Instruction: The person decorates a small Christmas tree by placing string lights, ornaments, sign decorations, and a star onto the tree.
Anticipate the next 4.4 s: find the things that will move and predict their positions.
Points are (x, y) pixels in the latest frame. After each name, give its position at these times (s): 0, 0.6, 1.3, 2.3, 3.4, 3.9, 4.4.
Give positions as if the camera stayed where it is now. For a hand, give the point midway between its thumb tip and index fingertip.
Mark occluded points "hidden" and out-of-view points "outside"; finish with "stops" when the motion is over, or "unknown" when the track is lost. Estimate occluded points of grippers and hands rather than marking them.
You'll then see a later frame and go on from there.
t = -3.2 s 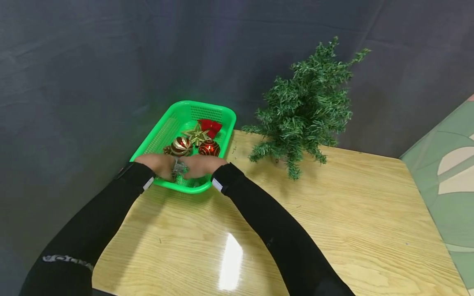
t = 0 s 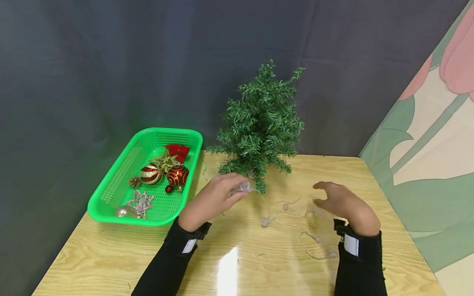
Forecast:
clear string lights with battery box: (285, 212) (285, 190) (280, 168) (296, 176) (301, 188) (313, 205) (297, 204)
left hand: (254, 191) (237, 173) (217, 156) (229, 177) (305, 188) (291, 187) (290, 185)
right hand: (306, 194) (301, 194) (299, 170) (312, 165) (311, 172) (369, 175) unknown

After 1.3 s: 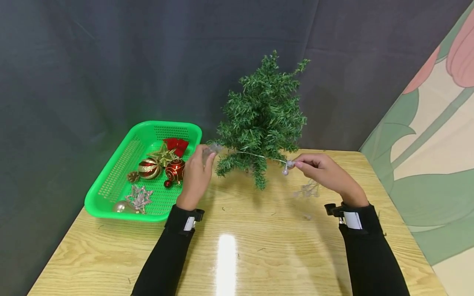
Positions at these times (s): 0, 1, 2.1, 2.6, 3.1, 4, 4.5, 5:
clear string lights with battery box: (281, 164) (297, 172) (302, 184) (314, 202) (299, 201) (299, 196) (295, 190) (252, 179)
left hand: (217, 151) (229, 173) (307, 185) (293, 184) (292, 182) (302, 210) (268, 222) (227, 200)
right hand: (302, 166) (314, 162) (313, 169) (371, 172) unknown

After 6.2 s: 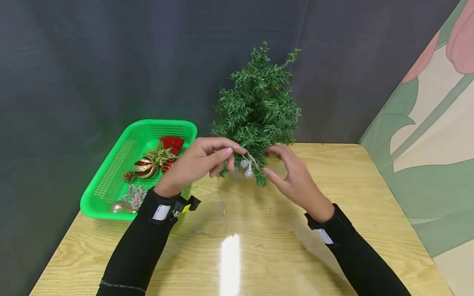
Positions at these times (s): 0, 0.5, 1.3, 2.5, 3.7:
clear string lights with battery box: (248, 165) (264, 154) (260, 140) (258, 85) (233, 89)
left hand: (242, 152) (236, 151) (196, 143) (174, 44) (181, 80)
right hand: (275, 161) (296, 156) (329, 134) (350, 142) (310, 108)

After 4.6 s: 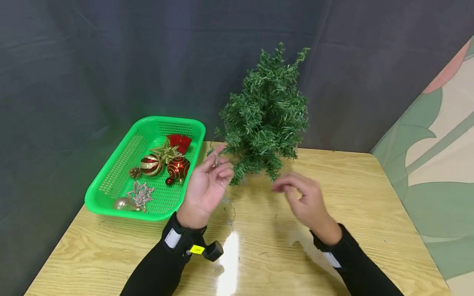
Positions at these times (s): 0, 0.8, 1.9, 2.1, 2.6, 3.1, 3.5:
clear string lights with battery box: (222, 171) (284, 142) (290, 145) (261, 153) (253, 172) (272, 106) (285, 91)
left hand: (222, 146) (250, 138) (255, 225) (256, 225) (214, 153) (206, 107) (233, 60)
right hand: (273, 186) (331, 164) (303, 132) (277, 135) (271, 168) (312, 103) (321, 93)

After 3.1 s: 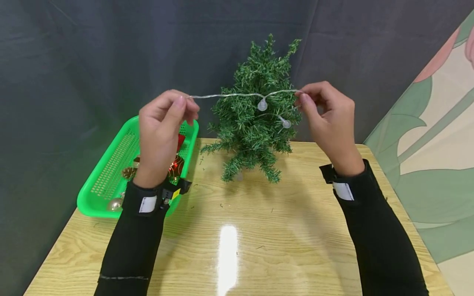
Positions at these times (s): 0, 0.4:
clear string lights with battery box: (263, 100) (276, 85)
left hand: (195, 104) (222, 54)
right hand: (304, 97) (313, 86)

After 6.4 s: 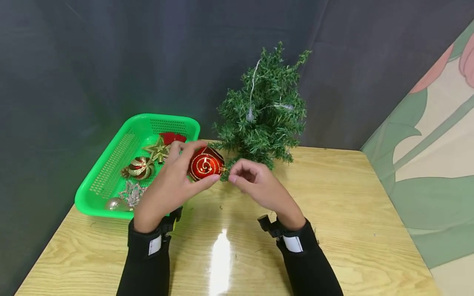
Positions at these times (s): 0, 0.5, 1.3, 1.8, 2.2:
large red bauble with gold swirls: (206, 165) (229, 197) (246, 190) (254, 158) hidden
left hand: (216, 161) (237, 171) (251, 163) (271, 127) unknown
right hand: (236, 178) (241, 173) (258, 157) (279, 120) unknown

